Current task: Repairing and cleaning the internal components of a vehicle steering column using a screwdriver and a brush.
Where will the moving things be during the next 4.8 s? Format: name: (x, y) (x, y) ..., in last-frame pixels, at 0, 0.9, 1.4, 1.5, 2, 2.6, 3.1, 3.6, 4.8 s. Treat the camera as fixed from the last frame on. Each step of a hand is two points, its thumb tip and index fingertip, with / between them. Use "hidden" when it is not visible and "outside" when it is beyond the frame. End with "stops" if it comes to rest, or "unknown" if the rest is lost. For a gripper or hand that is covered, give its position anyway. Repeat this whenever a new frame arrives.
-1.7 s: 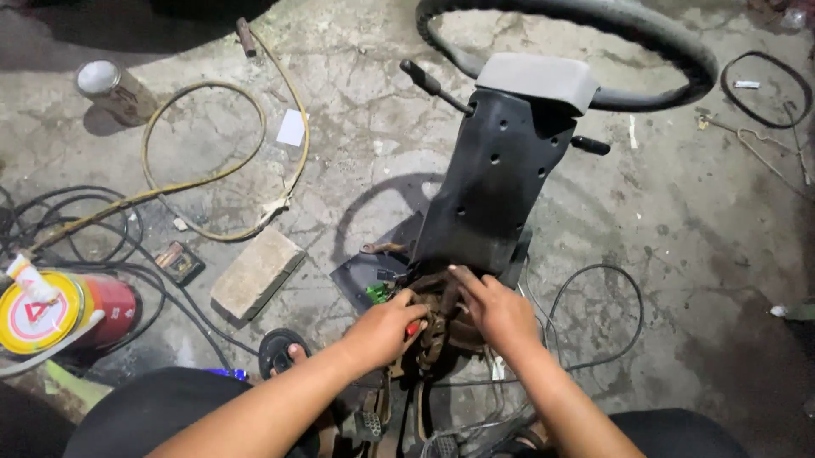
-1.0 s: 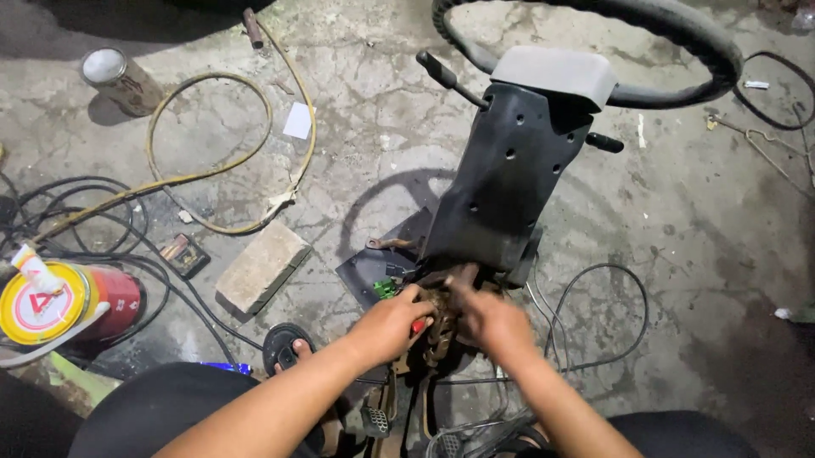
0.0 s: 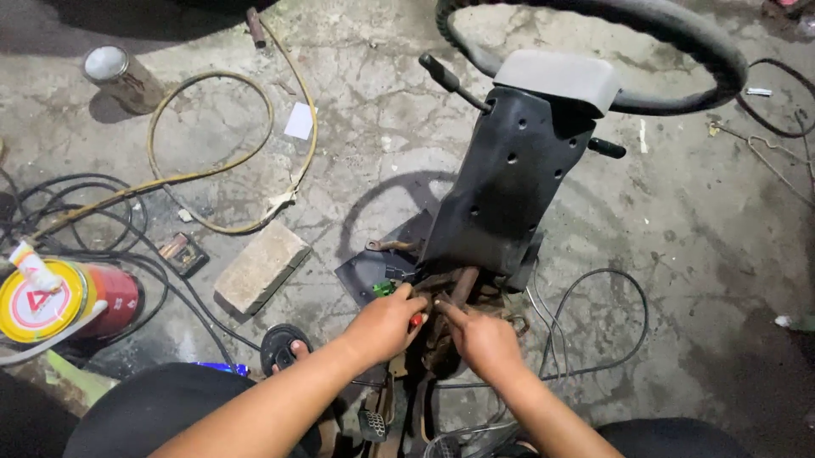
red-handled screwdriver: (416, 321) (417, 325) (415, 327) (415, 328) (419, 327) (422, 333) (420, 328) (420, 337) (421, 348)
left hand: (424, 319)/(425, 309) (425, 325)/(429, 311) (426, 330)/(433, 318) (428, 328)/(429, 316) (430, 328)/(433, 314) (412, 336)/(441, 314) (435, 327)/(438, 316) (393, 338)/(438, 315) (405, 351)/(433, 334)
right hand: (450, 324)/(439, 301) (467, 293)/(459, 269) (462, 314)/(453, 276) (471, 300)/(475, 266) (466, 313)/(476, 281) (459, 313)/(480, 280) (458, 317)/(460, 298) (456, 336)/(456, 327) (444, 318)/(439, 305)

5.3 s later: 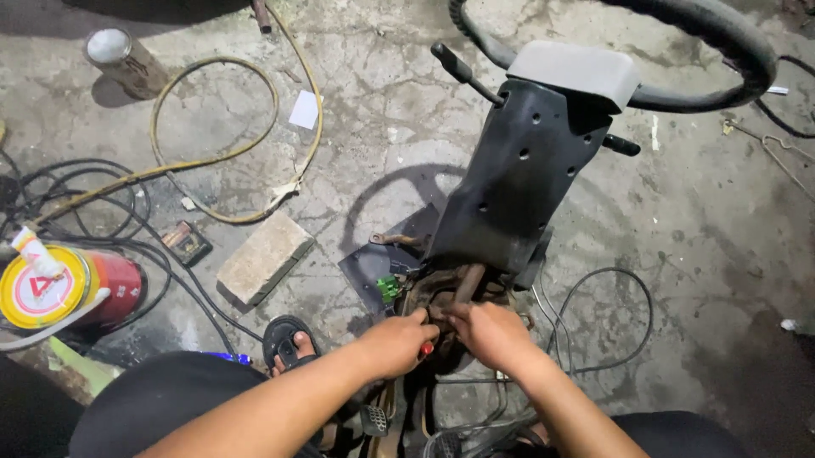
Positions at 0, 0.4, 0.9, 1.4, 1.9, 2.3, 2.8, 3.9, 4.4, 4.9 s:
left hand: (414, 348)/(439, 336) (412, 348)/(438, 335) (412, 347)/(440, 333) (412, 348)/(439, 332) (397, 346)/(437, 333) (399, 347)/(433, 336) (403, 349)/(432, 339) (408, 358)/(422, 344) stops
right hand: (451, 320)/(445, 313) (448, 322)/(447, 314) (467, 336)/(440, 302) (454, 320)/(453, 313) (452, 316)/(442, 307) (457, 330)/(444, 313) (457, 329)/(435, 306) (450, 324)/(447, 319) (449, 319)/(446, 311) (453, 318)/(447, 308)

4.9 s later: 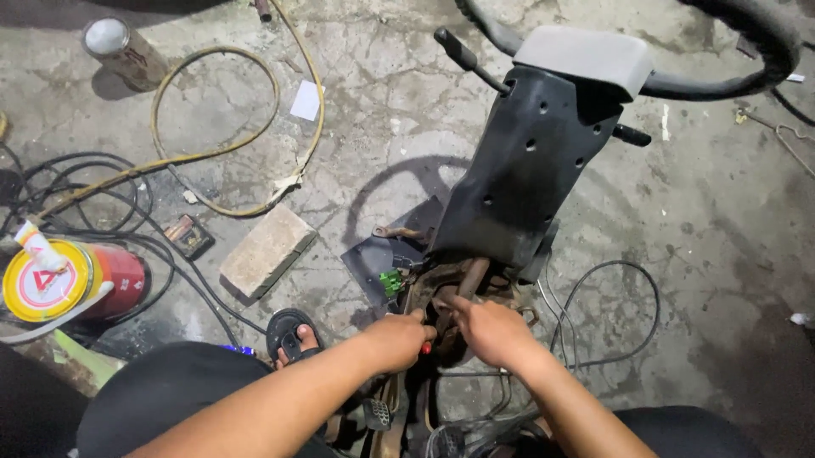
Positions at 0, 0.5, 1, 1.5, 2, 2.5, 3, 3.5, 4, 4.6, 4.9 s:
left hand: (410, 352)/(428, 335) (412, 349)/(429, 332) (411, 355)/(426, 338) (410, 354)/(424, 340) (400, 358)/(421, 356) stops
right hand: (457, 313)/(450, 302) (455, 314)/(450, 304) (457, 312)/(451, 305) (450, 315)/(444, 305) (455, 317)/(441, 310) (458, 320)/(451, 311) (459, 312)/(451, 306) (454, 321)/(448, 313) (459, 323)/(458, 321) (448, 314)/(442, 302) (450, 309)/(441, 295)

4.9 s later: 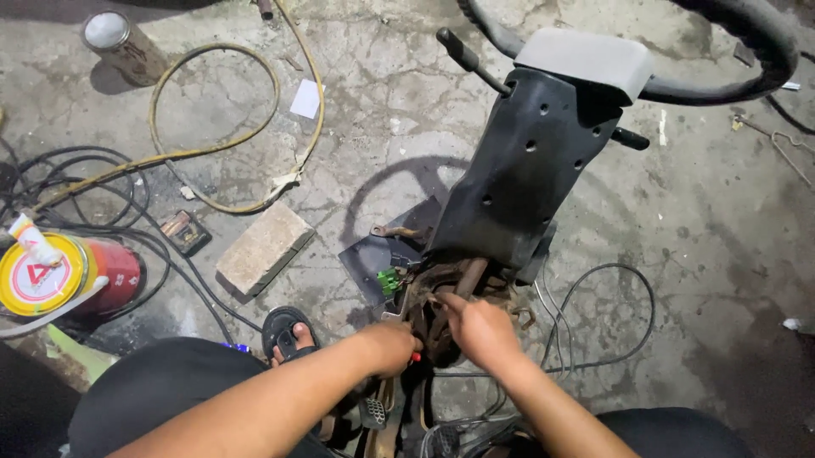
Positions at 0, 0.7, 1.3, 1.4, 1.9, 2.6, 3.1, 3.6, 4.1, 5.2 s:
red-handled screwdriver: (415, 358) (417, 359) (428, 339) (433, 331) (434, 334) (428, 344) (426, 347) (429, 346) (427, 349) (429, 356)
left hand: (395, 361)/(419, 353) (399, 359)/(422, 352) (410, 344)/(428, 324) (420, 342)/(433, 306) (423, 347)/(441, 303) (411, 348)/(418, 329) (411, 353)/(415, 338) (415, 352)/(418, 340) (414, 351)/(416, 342) (412, 356)/(449, 341)
right hand: (448, 308)/(439, 294) (448, 313)/(439, 299) (488, 335)/(485, 323) (470, 326)/(473, 317) (469, 332)/(468, 329) (459, 319)/(443, 300) (451, 316)/(443, 304) (462, 316)/(449, 308) (453, 318)/(437, 309) (455, 316)/(442, 304)

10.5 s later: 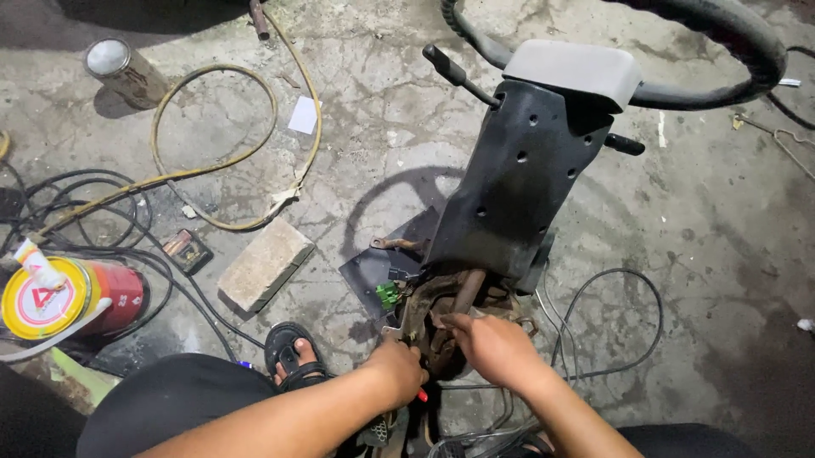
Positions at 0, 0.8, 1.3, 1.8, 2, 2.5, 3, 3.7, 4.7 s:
left hand: (408, 392)/(422, 379) (412, 387)/(422, 377) (409, 389)/(423, 377) (412, 385)/(423, 375) (411, 385)/(423, 376) (409, 384)/(418, 375) (405, 394)/(420, 375) (411, 373)/(421, 370) (412, 372)/(417, 370)

